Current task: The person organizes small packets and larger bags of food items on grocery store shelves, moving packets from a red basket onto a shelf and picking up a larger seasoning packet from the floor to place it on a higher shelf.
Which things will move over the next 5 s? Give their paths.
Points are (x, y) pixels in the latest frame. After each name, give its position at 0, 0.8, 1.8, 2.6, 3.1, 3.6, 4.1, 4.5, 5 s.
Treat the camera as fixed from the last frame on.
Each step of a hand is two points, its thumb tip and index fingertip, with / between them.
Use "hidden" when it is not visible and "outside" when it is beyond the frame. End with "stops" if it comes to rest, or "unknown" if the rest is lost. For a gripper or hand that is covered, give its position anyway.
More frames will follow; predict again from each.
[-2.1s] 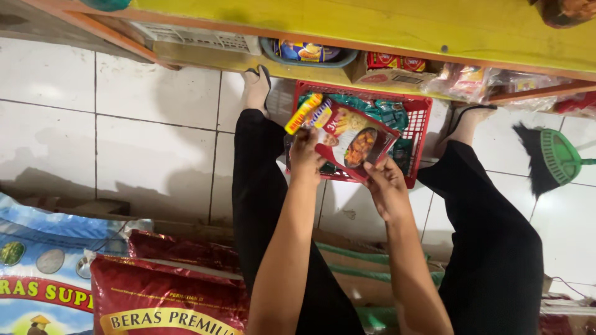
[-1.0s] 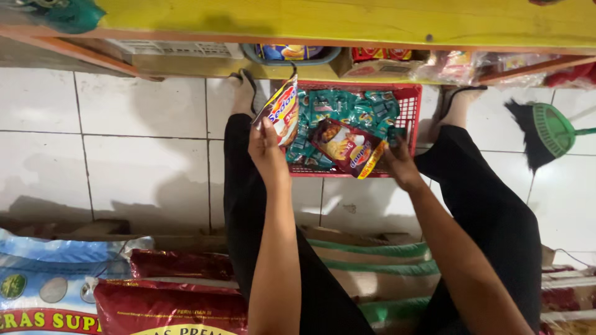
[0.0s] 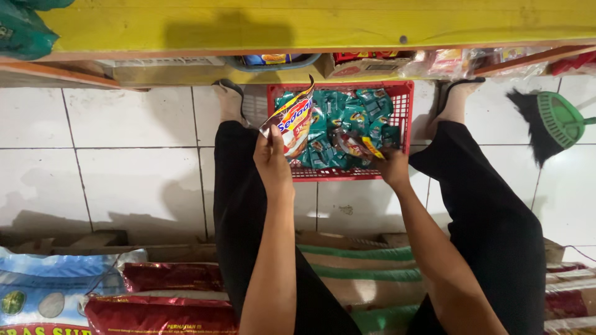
maroon Sedaap soy sauce pouch: (293, 122) (297, 129) outside outside outside stops
maroon Sedaap soy sauce pouch: (355, 144) (376, 136) (471, 120) (470, 104) (448, 128) (506, 33) outside outside (449, 99)
left hand: (275, 128)/(281, 122) (278, 131)/(285, 132) outside outside (444, 163)/(426, 138) (453, 49)/(447, 38) (473, 31)/outside (457, 33)/(405, 1) (480, 142)/(460, 118)
right hand: (368, 154)/(374, 154) (379, 149)/(380, 141) (476, 132)/(469, 125) (479, 118)/(472, 110) (456, 130)/(450, 129) (495, 129)/(496, 93) (498, 120)/(483, 95) (492, 120)/(481, 95) (482, 114)/(466, 88)

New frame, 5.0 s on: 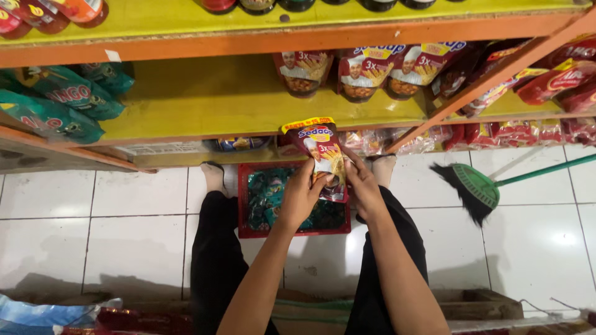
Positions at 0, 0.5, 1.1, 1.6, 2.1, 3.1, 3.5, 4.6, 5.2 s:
maroon Sedaap soy sauce pouch: (319, 154) (351, 152) (355, 153) (352, 154) (351, 158) (327, 88) (316, 82) (319, 79) (308, 93)
left hand: (332, 175)/(322, 163) (324, 196)/(316, 185) (306, 191)/(303, 184) (317, 193)/(316, 194) (314, 194)/(314, 196) (297, 100)/(305, 100) (324, 112)/(282, 96) (306, 95)/(279, 67) (322, 224)/(311, 218)
right hand: (346, 163)/(342, 150) (362, 168)/(369, 148) (369, 167)/(378, 148) (366, 166)/(374, 148) (364, 167)/(372, 148) (363, 164)/(355, 150) (354, 168)/(345, 155) (372, 173)/(360, 161) (357, 176)/(351, 168)

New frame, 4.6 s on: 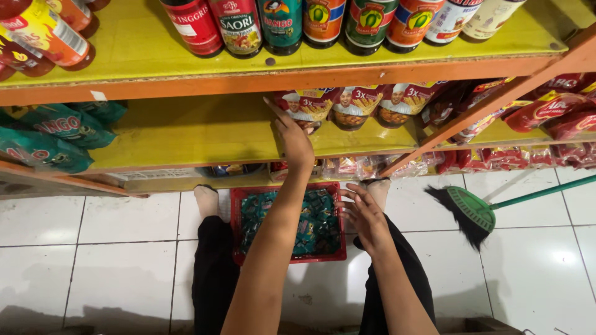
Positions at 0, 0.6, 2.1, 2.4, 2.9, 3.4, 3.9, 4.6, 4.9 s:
left hand: (294, 122)/(266, 97) (310, 249)/(300, 243) (267, 224)/(274, 225) (271, 227)/(270, 224) (271, 224)/(273, 221) (264, 220)/(267, 216) (268, 222)/(264, 210) (285, 218)/(273, 195) (284, 220)/(271, 199)
right hand: (358, 198)/(347, 186) (345, 200)/(340, 192) (317, 218)/(313, 213) (315, 217)/(312, 212) (314, 217)/(311, 212) (315, 217)/(311, 212) (316, 218)/(314, 212) (310, 221)/(316, 205) (308, 221)/(313, 216)

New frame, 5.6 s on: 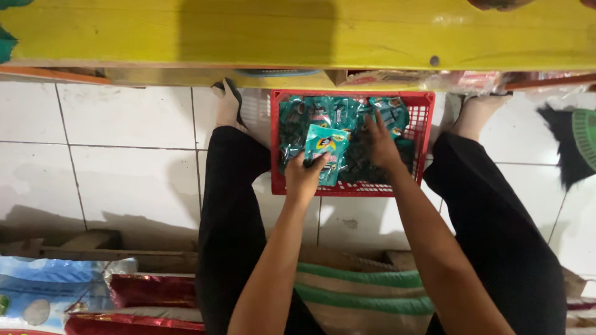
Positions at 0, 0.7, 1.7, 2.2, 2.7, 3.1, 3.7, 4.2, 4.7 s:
small teal Bango sachet: (326, 153) (292, 136) (300, 130) (300, 214) outside outside outside outside outside
small teal Bango sachet: hidden (342, 137) (336, 143) (424, 217) outside outside outside outside outside
small teal Bango sachet: hidden (345, 138) (340, 145) (440, 218) outside outside outside outside outside
left hand: (328, 156)/(322, 150) (296, 141)/(294, 137) (303, 140)/(299, 139) (300, 229)/(298, 201) outside outside outside outside outside
right hand: (364, 141)/(366, 114) (340, 141)/(343, 134) (342, 144)/(347, 150) (449, 239)/(440, 216) outside outside outside outside outside

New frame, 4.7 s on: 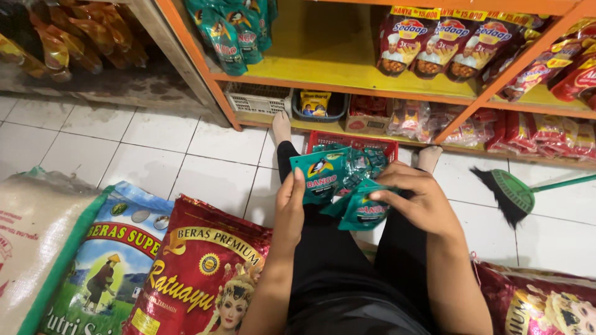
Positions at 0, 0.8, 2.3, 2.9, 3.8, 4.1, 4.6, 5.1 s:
small teal Bango sachet: (319, 174) (341, 186) (349, 155) (325, 148) (296, 119) (280, 93) (265, 95) (265, 98)
small teal Bango sachet: (352, 205) (362, 191) (381, 163) (345, 164) (317, 105) (299, 68) (272, 60) (267, 62)
small teal Bango sachet: (365, 208) (357, 197) (376, 171) (359, 169) (346, 142) (346, 98) (310, 70) (299, 52)
left hand: (298, 170)/(317, 166) (340, 169)/(344, 166) (365, 204)/(357, 157) (335, 184)/(321, 152) (307, 131)/(304, 121) (291, 101)/(285, 97) (275, 98)/(272, 97) (272, 101)/(269, 100)
right hand: (374, 197)/(374, 188) (369, 170)/(386, 143) (387, 143)/(377, 143) (363, 154)/(357, 149) (356, 134)/(351, 136) (359, 101)/(355, 103) (315, 83)/(324, 84) (303, 68)/(311, 65)

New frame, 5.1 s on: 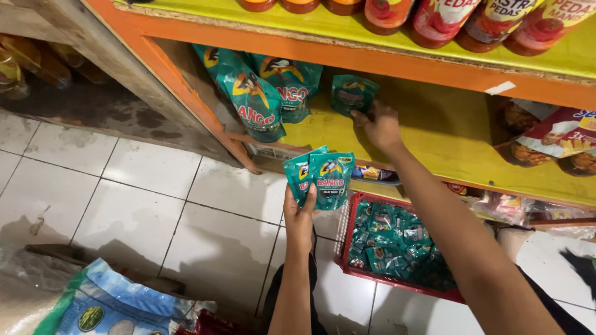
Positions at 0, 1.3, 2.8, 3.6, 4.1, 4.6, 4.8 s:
small teal Bango sachet: (299, 175) (307, 166) (333, 112) hidden hidden hidden hidden
small teal Bango sachet: (331, 180) (332, 99) (332, 99) hidden hidden hidden hidden
small teal Bango sachet: (353, 95) (345, 81) (345, 81) hidden hidden hidden hidden
left hand: (313, 186)/(305, 174) (303, 178)/(299, 167) (328, 175)/(331, 164) (374, 243)/(372, 230) (353, 257)/(355, 237) (354, 264)/(348, 243) (356, 262)/(350, 243)
right hand: (354, 113)/(365, 107) (342, 123)/(357, 120) (333, 126)/(345, 128) (420, 270)/(421, 266) (377, 262)/(383, 253) (369, 259)/(376, 244) (369, 256)/(372, 246)

